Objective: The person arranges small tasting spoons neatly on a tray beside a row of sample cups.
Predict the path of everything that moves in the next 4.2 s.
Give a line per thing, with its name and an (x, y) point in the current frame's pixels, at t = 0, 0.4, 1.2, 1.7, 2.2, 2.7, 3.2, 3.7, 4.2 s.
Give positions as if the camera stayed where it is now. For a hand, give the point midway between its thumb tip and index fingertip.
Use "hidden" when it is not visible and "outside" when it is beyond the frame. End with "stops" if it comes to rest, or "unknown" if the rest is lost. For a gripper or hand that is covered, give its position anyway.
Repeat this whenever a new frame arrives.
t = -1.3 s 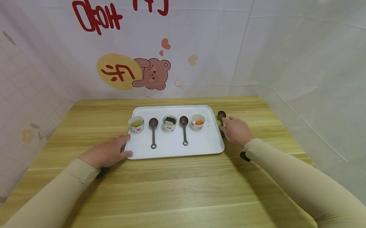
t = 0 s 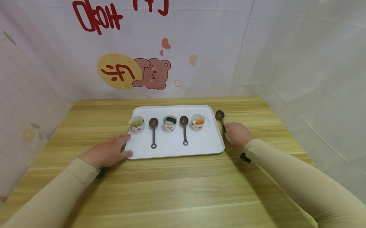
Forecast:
dark brown tasting spoon: (222, 122) (221, 121) (222, 121) (221, 121) (221, 121) (221, 121) (222, 117) (218, 119) (213, 124)
right hand: (226, 130) (227, 129) (227, 132) (227, 133) (227, 133) (229, 132) (228, 130) (223, 132) (219, 138)

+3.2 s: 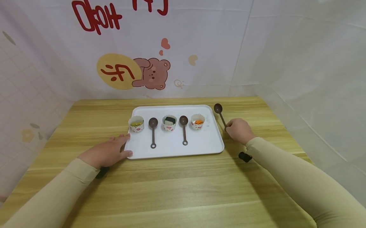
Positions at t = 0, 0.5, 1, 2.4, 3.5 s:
dark brown tasting spoon: (222, 117) (217, 118) (213, 124) (210, 129) (211, 129)
right hand: (228, 129) (223, 131) (219, 138) (218, 143) (216, 138)

